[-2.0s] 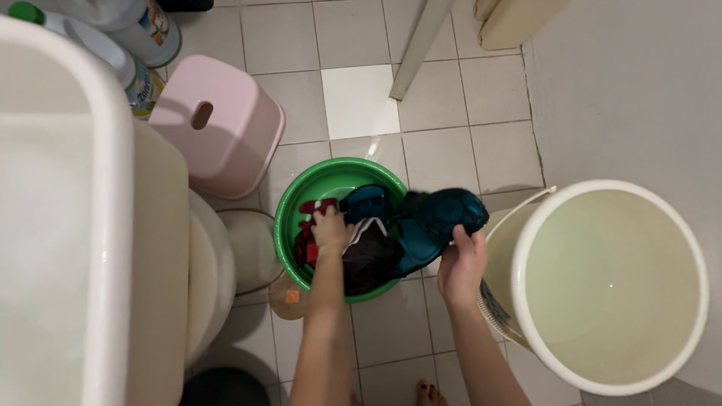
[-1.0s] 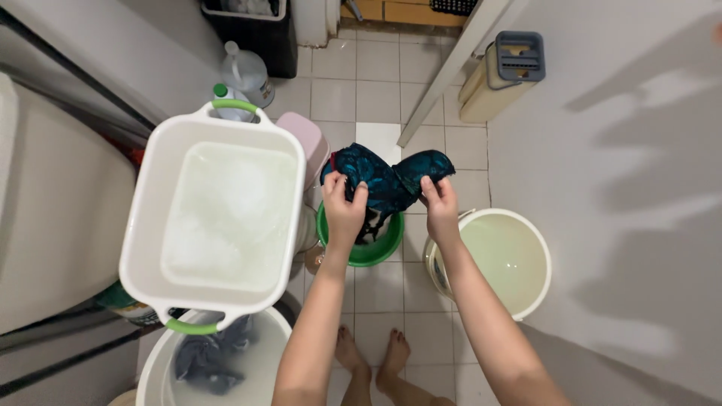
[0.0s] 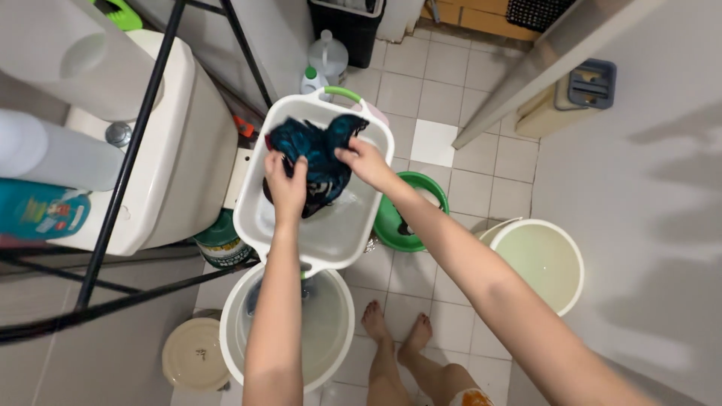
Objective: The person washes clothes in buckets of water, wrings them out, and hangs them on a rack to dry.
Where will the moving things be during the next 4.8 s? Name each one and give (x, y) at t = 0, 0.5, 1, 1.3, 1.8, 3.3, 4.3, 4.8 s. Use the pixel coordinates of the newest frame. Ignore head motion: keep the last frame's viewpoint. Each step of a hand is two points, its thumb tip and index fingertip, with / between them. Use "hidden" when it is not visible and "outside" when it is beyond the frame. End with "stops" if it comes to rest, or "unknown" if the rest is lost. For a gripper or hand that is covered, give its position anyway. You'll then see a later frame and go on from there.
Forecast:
teal bra with black lace: (316, 147) (333, 171) (332, 180) (331, 175) (324, 181) (325, 177) (312, 135) (295, 143)
red and black bra: (310, 201) (285, 210) (292, 222) stops
dark red lace underwear: (270, 141) (276, 167) (282, 190) (285, 201) stops
left hand: (304, 159)/(289, 155) (339, 197)/(320, 177) (321, 193)/(313, 183) (329, 178)/(330, 171) (309, 167)/(310, 173) (314, 160)/(316, 164) (340, 143)/(317, 125) (307, 139)/(304, 148)
right hand: (340, 154)/(337, 149) (335, 188)/(339, 165) (338, 189)/(345, 182) (351, 166)/(335, 171) (327, 160)/(329, 156) (330, 162)/(323, 170) (335, 126)/(309, 130) (315, 126)/(306, 134)

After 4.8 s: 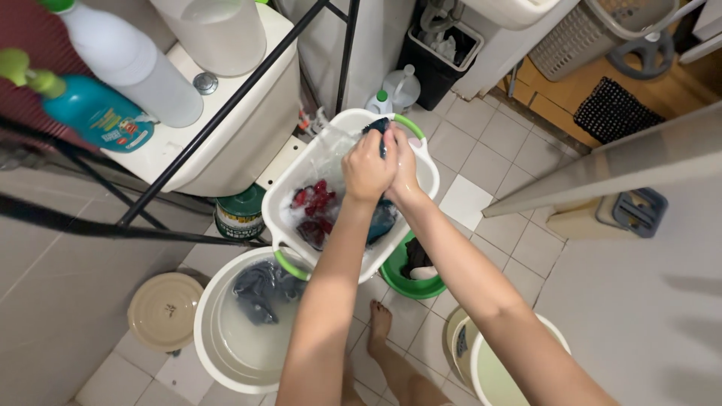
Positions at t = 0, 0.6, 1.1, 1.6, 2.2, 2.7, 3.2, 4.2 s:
teal bra with black lace: (379, 135) (367, 172) (267, 318) (290, 314) (289, 326) stops
gray-blue garment: (264, 292) (264, 292) (264, 292) (307, 262) (310, 283) (307, 284) (307, 298) (293, 319)
left hand: (391, 135)/(383, 143) (374, 168)/(367, 176) (260, 312)/(245, 310) (307, 286)/(297, 269) (282, 288)/(274, 279) (300, 304)/(298, 282) (285, 319)/(279, 296) (267, 311)/(276, 307)
right hand: (396, 128)/(383, 131) (386, 157)/(373, 158) (278, 293)/(275, 282) (331, 279)/(329, 274) (328, 280)/(329, 272) (329, 274)/(325, 271) (334, 296)/(336, 282) (292, 301)/(290, 298)

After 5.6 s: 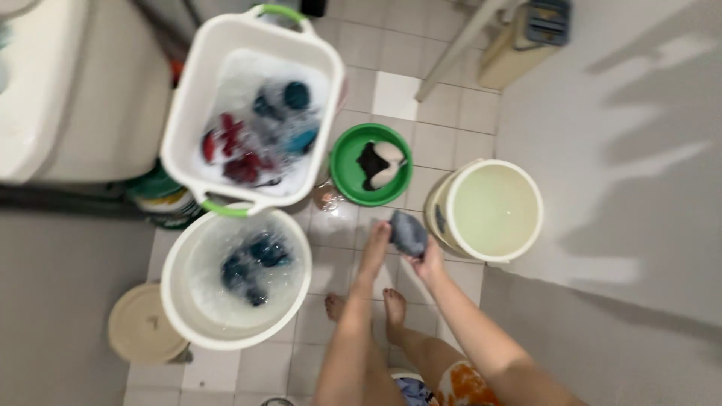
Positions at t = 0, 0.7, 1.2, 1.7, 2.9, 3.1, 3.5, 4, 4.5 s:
teal bra with black lace: (255, 266) (255, 266) (256, 242) (270, 244) (258, 246) (273, 235) (399, 235) (520, 209) (489, 201)
gray-blue garment: (408, 233) (482, 208) stops
left hand: (385, 223)/(387, 221) (350, 254)/(345, 247) (252, 256)/(237, 245) (232, 247)/(248, 240) (235, 256)/(246, 258) (268, 248)/(259, 251) (371, 237)/(366, 213) (423, 221)/(419, 210) (347, 175)/(344, 168)
right hand: (425, 232)/(411, 228) (415, 234)/(408, 233) (268, 237)/(261, 220) (274, 230)/(262, 225) (255, 237)/(252, 250) (287, 226)/(268, 242) (419, 229)/(404, 219) (558, 213)/(542, 204) (407, 172)/(400, 168)

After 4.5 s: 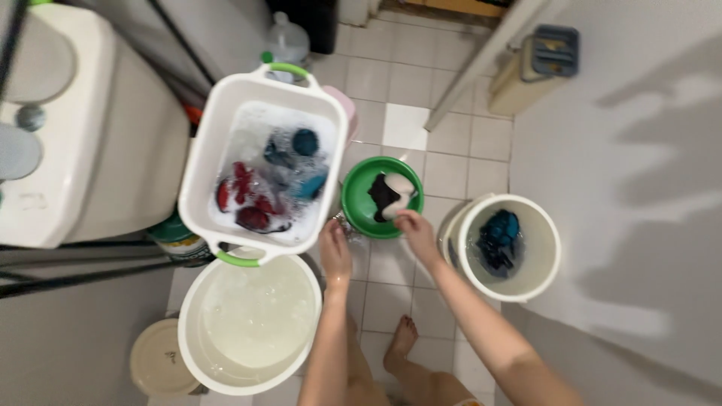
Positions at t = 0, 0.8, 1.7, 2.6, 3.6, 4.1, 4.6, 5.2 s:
plain teal bra with black straps: (300, 162) (296, 164) (282, 147) (291, 153) (290, 128) (318, 126) (315, 119) (313, 190)
red and black bra: (245, 211) (245, 211) (245, 211) (245, 211) (245, 211) (245, 211) (245, 211) (304, 227)
left hand: (340, 229)/(338, 220) (297, 188)/(276, 171) (286, 132)/(279, 139) (313, 173)/(300, 158) (274, 121)/(279, 124) (254, 181)/(249, 171) (335, 215)/(272, 191) (269, 194)/(272, 184)
right hand: (403, 218)/(396, 213) (306, 174)/(316, 150) (304, 136)/(286, 140) (319, 135)/(290, 143) (290, 118)/(283, 129) (316, 76)/(314, 68) (306, 36)/(288, 20) (298, 206)/(290, 159)

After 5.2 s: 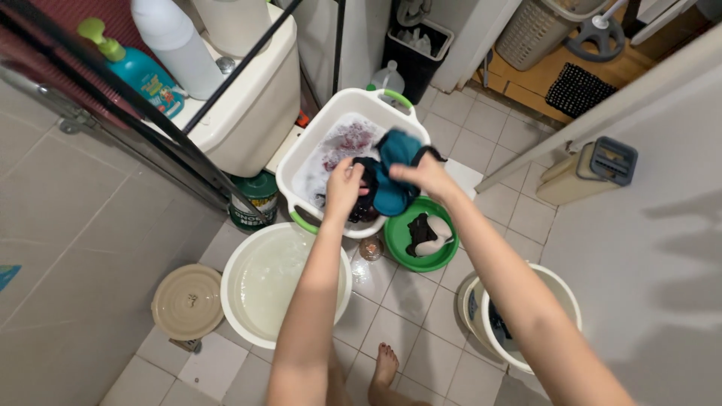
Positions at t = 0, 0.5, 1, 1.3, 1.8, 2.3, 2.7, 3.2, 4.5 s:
plain teal bra with black straps: (394, 173) (410, 148) (408, 144) (438, 140) (381, 177) (279, 278) (295, 266) (282, 246) (282, 246)
red and black bra: (362, 209) (350, 205) (348, 188) (345, 176) (326, 170) (299, 168) (299, 168) (325, 155) (340, 154)
left hand: (361, 164)/(363, 159) (354, 181)/(349, 167) (336, 172)/(334, 161) (336, 145)/(336, 148) (323, 165)/(323, 160) (268, 285)/(266, 274) (289, 257)/(285, 247) (351, 197)/(342, 180) (345, 165)/(331, 159)
right hand: (390, 173)/(390, 142) (401, 147)/(404, 135) (404, 128)/(407, 109) (436, 136)/(447, 123) (378, 179)/(383, 154) (289, 296)/(288, 279) (308, 255)/(299, 246) (349, 172)/(341, 158) (361, 164)/(352, 162)

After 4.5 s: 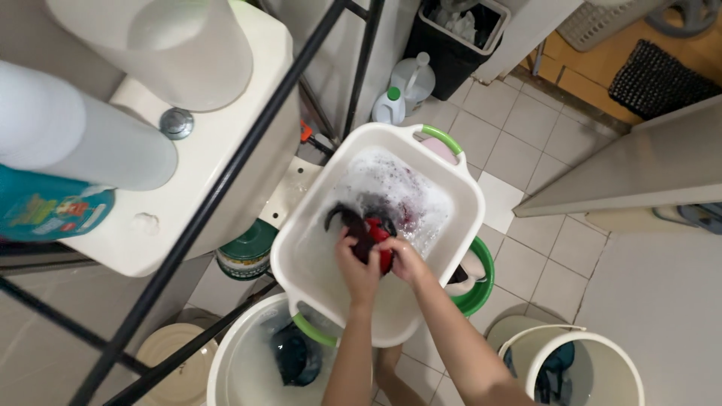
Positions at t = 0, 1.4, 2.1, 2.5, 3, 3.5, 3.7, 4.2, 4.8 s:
red and black bra: (370, 238) (377, 272) outside (262, 394) stops
dark red lace underwear: (406, 217) (406, 217) (406, 217) (406, 217) (391, 247) (388, 270) (384, 268) (374, 267) (399, 245)
left hand: (375, 247)/(355, 237) (377, 253)/(373, 265) outside/(264, 390) (321, 350)/(316, 335) (365, 279)/(370, 257) (376, 270)/(374, 253) (376, 266)/(371, 240) (367, 248)/(356, 227) (410, 235)/(408, 234)
right hand: (394, 234)/(381, 228) (396, 247)/(385, 259) (284, 404)/(286, 378) (364, 323)/(358, 314) (389, 259)/(394, 250) (412, 239)/(403, 235) (398, 243)/(374, 242) (395, 246)/(361, 239) (373, 263)/(379, 264)

